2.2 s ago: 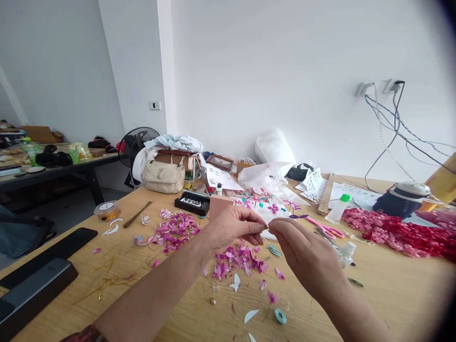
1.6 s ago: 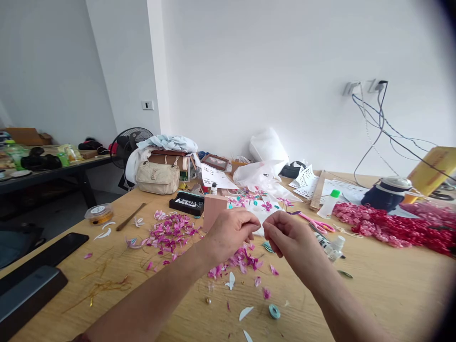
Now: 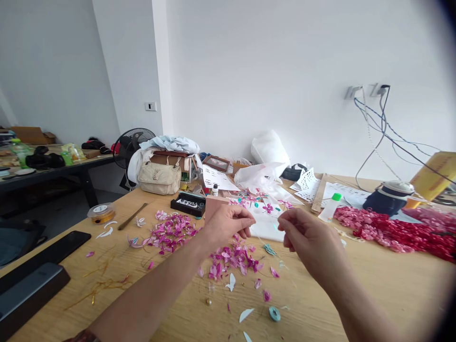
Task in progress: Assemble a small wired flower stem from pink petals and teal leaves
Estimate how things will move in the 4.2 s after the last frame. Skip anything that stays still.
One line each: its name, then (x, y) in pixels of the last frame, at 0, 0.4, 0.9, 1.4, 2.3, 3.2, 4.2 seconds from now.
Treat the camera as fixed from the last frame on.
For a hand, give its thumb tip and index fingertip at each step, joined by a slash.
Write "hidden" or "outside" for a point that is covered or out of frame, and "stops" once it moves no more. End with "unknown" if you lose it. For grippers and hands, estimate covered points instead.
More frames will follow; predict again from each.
small white leaf form on thread-wrapped wire: (256, 221) (257, 224) (262, 229) (257, 221) (259, 225) (262, 227) (259, 227)
left hand: (257, 222)/(256, 226) (260, 224)/(257, 226) (266, 229)/(261, 232) (257, 221)/(255, 225) (260, 223)/(256, 225) (261, 228)/(266, 237) (261, 227)/(258, 230)
right hand: (281, 220)/(282, 229) (274, 230)/(259, 226) (272, 228)/(266, 236) (287, 216)/(287, 221) (271, 227)/(267, 232) (267, 226)/(269, 235) (276, 233)/(260, 234)

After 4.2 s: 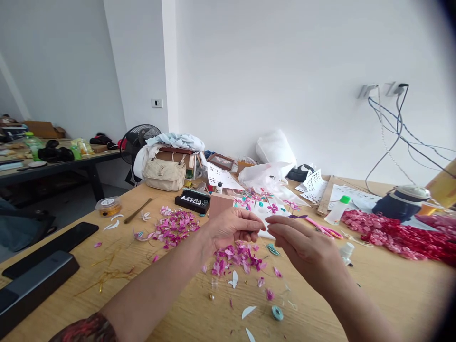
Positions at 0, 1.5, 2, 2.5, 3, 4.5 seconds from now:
small white leaf form on thread-wrapped wire: (265, 226) (268, 229) (266, 224) (267, 228) (269, 224) (246, 174)
left hand: (268, 226)/(264, 228) (269, 229)/(266, 232) (266, 224)/(265, 229) (267, 228)/(263, 229) (268, 226)/(270, 232) (244, 173)/(241, 178)
right hand: (282, 233)/(266, 233) (276, 228)/(273, 237) (284, 219)/(286, 229) (280, 232)/(268, 232) (273, 224)/(278, 234) (248, 242)/(238, 245)

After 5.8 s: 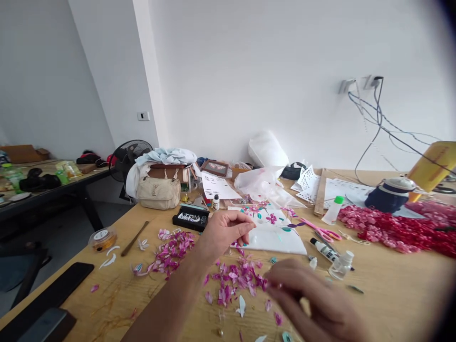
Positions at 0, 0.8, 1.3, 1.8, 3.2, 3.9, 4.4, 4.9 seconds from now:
small white leaf form on thread-wrapped wire: (256, 225) (260, 236) (265, 240) (271, 241) (266, 244) (261, 239) (265, 244) (270, 242)
left hand: (255, 226)/(254, 231) (262, 235)/(261, 240) (269, 242)/(266, 246) (270, 242)/(275, 251) (270, 244)/(267, 249) (264, 241)/(261, 242) (267, 246)/(263, 247) (270, 245)/(275, 250)
right hand: (266, 293)/(258, 291) (274, 244)/(266, 243) (281, 251)/(267, 247) (276, 240)/(277, 248) (278, 245)/(272, 251) (279, 249)/(270, 242) (282, 248)/(270, 255) (272, 240)/(276, 250)

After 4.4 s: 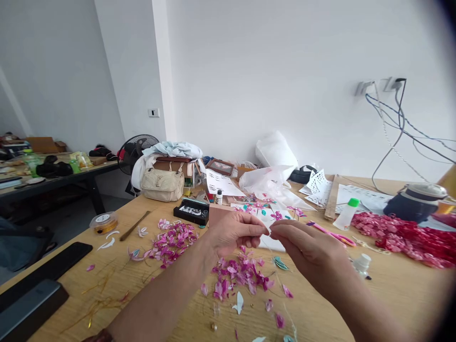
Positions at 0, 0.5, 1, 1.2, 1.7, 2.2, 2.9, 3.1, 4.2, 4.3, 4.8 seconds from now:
left hand: (270, 230)/(266, 233) (274, 230)/(278, 237) (264, 219)/(262, 225) (267, 222)/(264, 227) (270, 225)/(264, 229) (271, 227)/(277, 236) (268, 226)/(264, 231) (269, 228)/(264, 233) (266, 224)/(264, 228) (268, 227)/(264, 230) (273, 230)/(269, 235)
right hand: (286, 233)/(273, 240) (275, 227)/(280, 238) (281, 230)/(278, 226) (279, 227)/(273, 228) (280, 232)/(265, 233) (273, 222)/(276, 232) (287, 232)/(271, 234) (284, 233)/(269, 235) (283, 228)/(274, 227) (283, 229)/(271, 230) (281, 231)/(271, 240)

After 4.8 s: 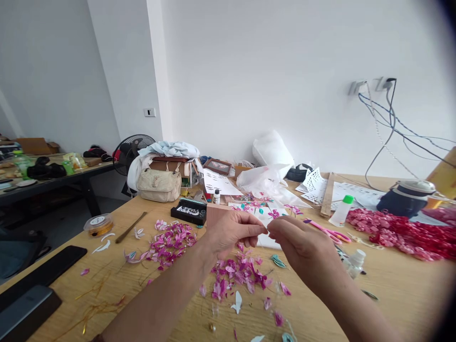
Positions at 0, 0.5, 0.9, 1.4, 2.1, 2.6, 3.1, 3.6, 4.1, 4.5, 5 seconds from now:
left hand: (271, 229)/(266, 233) (263, 222)/(261, 227) (267, 228)/(263, 232) (267, 228)/(269, 235) (263, 223)/(261, 228) (268, 229)/(264, 234) (262, 222)/(262, 229) (267, 226)/(262, 231) (267, 228)/(273, 236) (265, 222)/(261, 227) (269, 227)/(264, 232)
right hand: (278, 229)/(269, 238) (288, 220)/(285, 218) (283, 232)/(267, 233) (272, 227)/(274, 237) (281, 228)/(270, 225) (278, 230)/(267, 238) (284, 217)/(286, 223) (280, 230)/(265, 232) (269, 222)/(273, 232) (280, 227)/(274, 223) (277, 229)/(268, 237)

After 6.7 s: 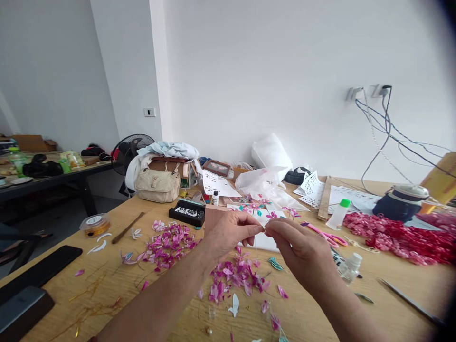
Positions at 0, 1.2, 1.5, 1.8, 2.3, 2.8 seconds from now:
right hand: (277, 230)/(267, 237) (281, 232)/(267, 234) (276, 231)/(266, 230) (280, 232)/(266, 235) (277, 230)/(269, 237) (268, 222)/(275, 235)

